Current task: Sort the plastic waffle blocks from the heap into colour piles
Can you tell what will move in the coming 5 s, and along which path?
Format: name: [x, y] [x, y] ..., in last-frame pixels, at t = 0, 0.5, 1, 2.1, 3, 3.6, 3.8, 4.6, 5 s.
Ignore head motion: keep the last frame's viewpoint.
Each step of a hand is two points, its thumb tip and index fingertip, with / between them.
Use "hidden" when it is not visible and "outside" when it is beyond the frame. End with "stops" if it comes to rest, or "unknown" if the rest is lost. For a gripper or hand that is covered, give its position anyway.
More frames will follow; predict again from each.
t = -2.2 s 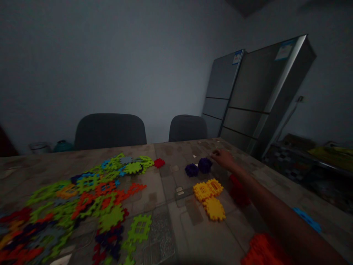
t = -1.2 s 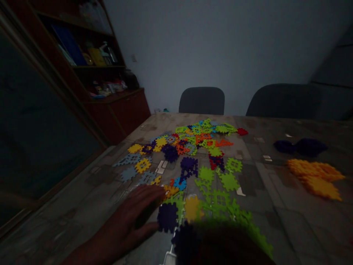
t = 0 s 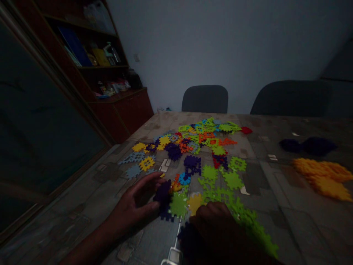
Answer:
purple square waffle block: [163, 194] [185, 210] [192, 211] [210, 213] [209, 215] [209, 218] [206, 218] [206, 218] [209, 215]
purple square waffle block: [189, 236] [213, 197] hidden hidden hidden hidden hidden hidden hidden
purple square waffle block: [167, 211] [166, 210] [165, 209] [167, 196] [165, 199] [189, 161] [192, 161] [186, 152] [186, 154]
green gear waffle block: [179, 205] [179, 205] [179, 205] [180, 188] stops
left hand: [160, 201]/[159, 177] [186, 224]/[187, 191] [165, 206]/[171, 198] [162, 198]/[169, 188] [164, 207]/[172, 187] [188, 169]/[194, 156] [192, 169]/[198, 158] [187, 145]/[186, 146] [182, 152]/[189, 150]
right hand: [189, 245]/[193, 230] [225, 196]/[220, 201] [212, 207]/[209, 218] [215, 225]/[204, 200] [211, 216]/[206, 205] [212, 211]/[208, 209] [211, 209]/[208, 208] [208, 208]/[210, 211] [211, 203]/[210, 205]

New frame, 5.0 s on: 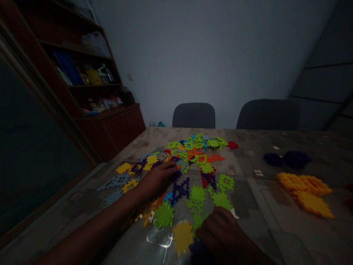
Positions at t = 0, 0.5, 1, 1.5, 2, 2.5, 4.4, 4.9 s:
purple square waffle block: [197, 250] [197, 255] [198, 254] hidden hidden hidden [263, 141] [259, 147]
purple square waffle block: [174, 174] [174, 176] [180, 170] [180, 174] [169, 170] [161, 188] hidden hidden
left hand: [170, 173]/[177, 170] [171, 183]/[179, 171] [168, 167]/[172, 167] [181, 181]/[185, 172] [167, 169]/[172, 163] [153, 184]/[163, 171] unknown
right hand: [200, 234]/[198, 236] [198, 241]/[198, 241] [202, 238]/[201, 243] [199, 241]/[197, 241] [198, 239]/[200, 245] [202, 239]/[200, 243] [259, 146]/[259, 144] [257, 149]/[255, 147]

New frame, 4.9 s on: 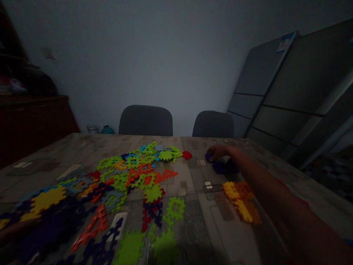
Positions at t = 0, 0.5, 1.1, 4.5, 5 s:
purple square waffle block: hidden [56, 231] outside hidden hidden
right hand: [209, 158]/[207, 155] [204, 148]/[204, 150] [126, 237]/[109, 244] [184, 170]/[178, 165] [155, 239]/[143, 238]

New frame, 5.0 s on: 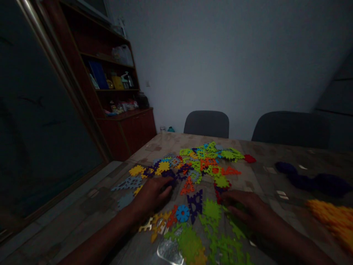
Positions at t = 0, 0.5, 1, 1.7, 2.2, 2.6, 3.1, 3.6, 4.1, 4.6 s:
purple triangle waffle block: [195, 203] [195, 203] [195, 209] [193, 214] [191, 214] [192, 213] [200, 205] [200, 206] [199, 205] [195, 206]
left hand: [169, 186]/[174, 181] [173, 189]/[180, 186] [184, 214]/[189, 208] [162, 181]/[167, 178] [166, 177]/[171, 175] [184, 175]/[185, 168] [185, 177]/[185, 173] [189, 217]/[196, 190] [188, 213]/[194, 191] [180, 193]/[184, 187]
right hand: [230, 210]/[220, 206] [215, 206]/[207, 206] [204, 206]/[200, 201] [214, 209]/[206, 202] [198, 209]/[194, 204] [199, 226]/[190, 212] [218, 205]/[208, 192] [213, 217]/[207, 205] [207, 216]/[200, 199] [204, 214]/[197, 204]

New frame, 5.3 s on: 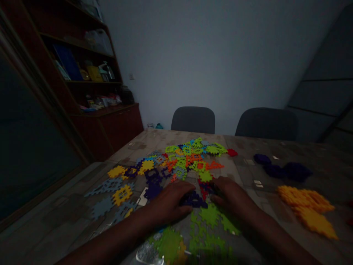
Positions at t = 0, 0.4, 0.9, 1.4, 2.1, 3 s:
purple triangle waffle block: [195, 200] [195, 201] [196, 201] [195, 201] [183, 200] [165, 199]
purple triangle waffle block: [210, 188] [210, 187] [212, 182] [213, 182] [209, 190] [183, 202]
left hand: [188, 211]/[195, 191] [187, 206]/[197, 197] [192, 210]/[203, 196] [188, 209]/[201, 197] [175, 199]/[185, 182] [159, 206]/[172, 189]
right hand: [215, 196]/[209, 187] [214, 194]/[209, 189] [216, 186]/[210, 182] [216, 188]/[210, 178] [210, 189]/[212, 190] [190, 209]/[186, 202]

